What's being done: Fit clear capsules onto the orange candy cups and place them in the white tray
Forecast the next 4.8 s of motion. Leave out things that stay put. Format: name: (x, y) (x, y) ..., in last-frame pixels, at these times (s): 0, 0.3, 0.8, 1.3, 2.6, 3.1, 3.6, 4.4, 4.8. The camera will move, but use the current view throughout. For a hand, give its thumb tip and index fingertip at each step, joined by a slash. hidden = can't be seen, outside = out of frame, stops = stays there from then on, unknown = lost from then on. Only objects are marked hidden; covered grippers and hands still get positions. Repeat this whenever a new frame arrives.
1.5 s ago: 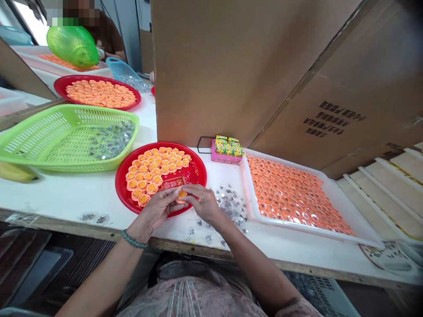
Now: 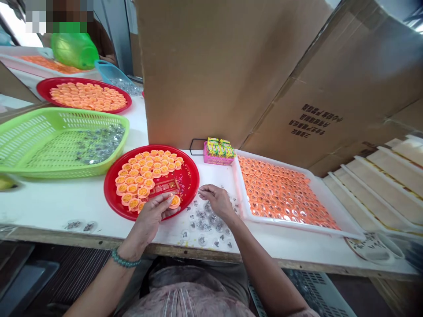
orange candy cup: (174, 201) (176, 204) (177, 207) (179, 205) (198, 207) hidden hidden hidden hidden
clear plastic capsule: (200, 193) (187, 203) (179, 204) (180, 204) (199, 206) hidden hidden hidden hidden
left hand: (175, 198)/(174, 195) (177, 203)/(176, 196) (183, 209)/(184, 200) (186, 207)/(187, 200) (191, 216)/(183, 193) unknown
right hand: (202, 190)/(199, 191) (186, 201)/(188, 201) (184, 207)/(178, 203) (184, 212)/(179, 201) (197, 207)/(197, 205) (275, 168)/(275, 170) (269, 169)/(272, 168) (145, 210)/(143, 204) (150, 209)/(150, 205)

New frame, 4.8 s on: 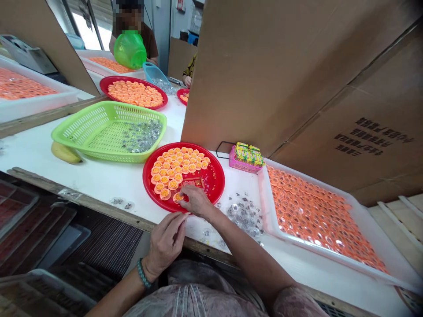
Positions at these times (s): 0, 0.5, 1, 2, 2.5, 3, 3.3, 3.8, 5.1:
orange candy cup: (178, 197) (195, 188) (192, 191) (198, 197) (198, 199) (194, 200) (198, 201) (200, 203) (204, 202)
clear plastic capsule: hidden hidden hidden hidden hidden hidden (227, 195) (220, 202) (207, 201)
left hand: (182, 224)/(189, 214) (178, 190)/(178, 183) (189, 187)/(191, 186) (200, 193)/(198, 190) (200, 195)/(198, 193) (198, 195)/(195, 193) (202, 197)/(200, 194) (203, 199)/(201, 196) (210, 204)/(207, 194)
right hand: (178, 201)/(179, 198) (195, 193)/(197, 190) (193, 196)/(189, 189) (236, 196)/(234, 194) (232, 198)/(230, 198) (234, 193)/(231, 184) (230, 196)/(226, 190) (223, 204)/(222, 195) (210, 206)/(208, 201)

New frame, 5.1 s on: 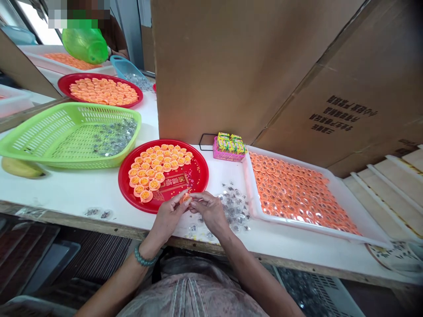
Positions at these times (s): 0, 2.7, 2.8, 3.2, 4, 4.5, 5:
orange candy cup: (155, 185) (155, 185) (155, 185) (155, 185) (167, 192) (175, 186) (176, 183)

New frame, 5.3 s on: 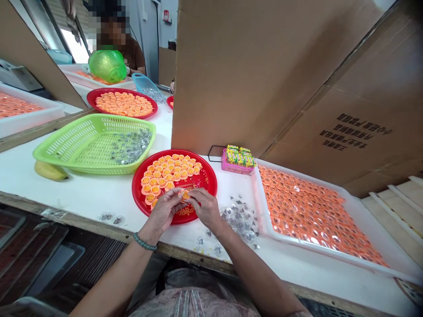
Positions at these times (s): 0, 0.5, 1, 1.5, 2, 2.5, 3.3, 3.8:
orange candy cup: (185, 195) (181, 193) (185, 195) (185, 194) (184, 194) (187, 199) (190, 204) (191, 205)
clear plastic capsule: hidden hidden hidden hidden hidden hidden (218, 202) (201, 207)
left hand: (183, 195)/(182, 189) (182, 194)/(179, 189) (183, 195)/(181, 191) (184, 193)/(181, 189) (180, 194)/(178, 190) (187, 197)/(187, 193) (190, 201)/(190, 197) (189, 203)/(190, 198)
right hand: (190, 198)/(185, 196) (186, 201)/(181, 198) (188, 200)/(184, 199) (189, 200)/(186, 195) (189, 200)/(189, 200) (230, 196)/(230, 197) (221, 201)/(218, 197) (205, 204)/(203, 199)

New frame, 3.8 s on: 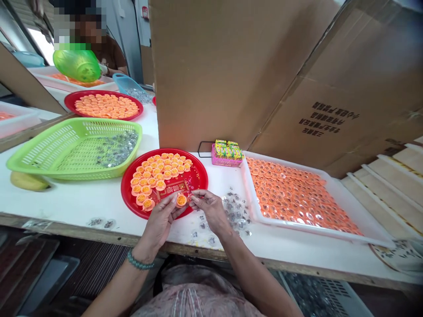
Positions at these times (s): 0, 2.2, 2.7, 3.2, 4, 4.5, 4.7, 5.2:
orange candy cup: (148, 204) (148, 204) (148, 204) (148, 204) (150, 205) (172, 189) (170, 191) (170, 186)
right hand: (194, 197)/(192, 192) (307, 169)/(307, 170) (296, 170)/(295, 171) (293, 168)/(291, 165) (151, 207)/(144, 204) (172, 195)/(169, 185) (175, 194)/(168, 186) (181, 195)/(174, 189)

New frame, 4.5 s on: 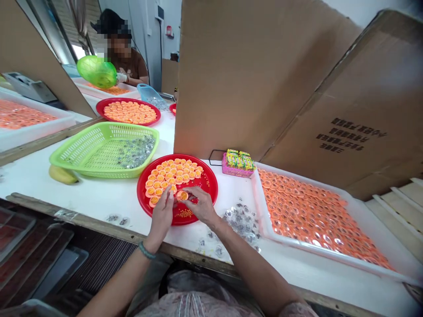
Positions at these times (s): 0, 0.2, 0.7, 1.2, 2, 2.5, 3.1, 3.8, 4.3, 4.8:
orange candy cup: (183, 195) (183, 197) (183, 192) (184, 195) (187, 197) (190, 203) (196, 208) (202, 213) stops
left hand: (174, 196)/(174, 188) (183, 194)/(184, 189) (182, 191)/(183, 188) (184, 194)/(184, 190) (188, 194)/(184, 192) (192, 199)/(189, 197) (197, 203)/(193, 201) (205, 210)/(203, 206) (201, 211)/(201, 207) (200, 210)/(202, 203)
right hand: (183, 201)/(182, 191) (186, 201)/(180, 192) (192, 202)/(186, 196) (191, 204)/(188, 202) (193, 205)/(189, 202) (216, 215)/(215, 210) (220, 218)/(222, 210) (208, 221)/(214, 205) (205, 217)/(210, 211) (205, 217)/(208, 210)

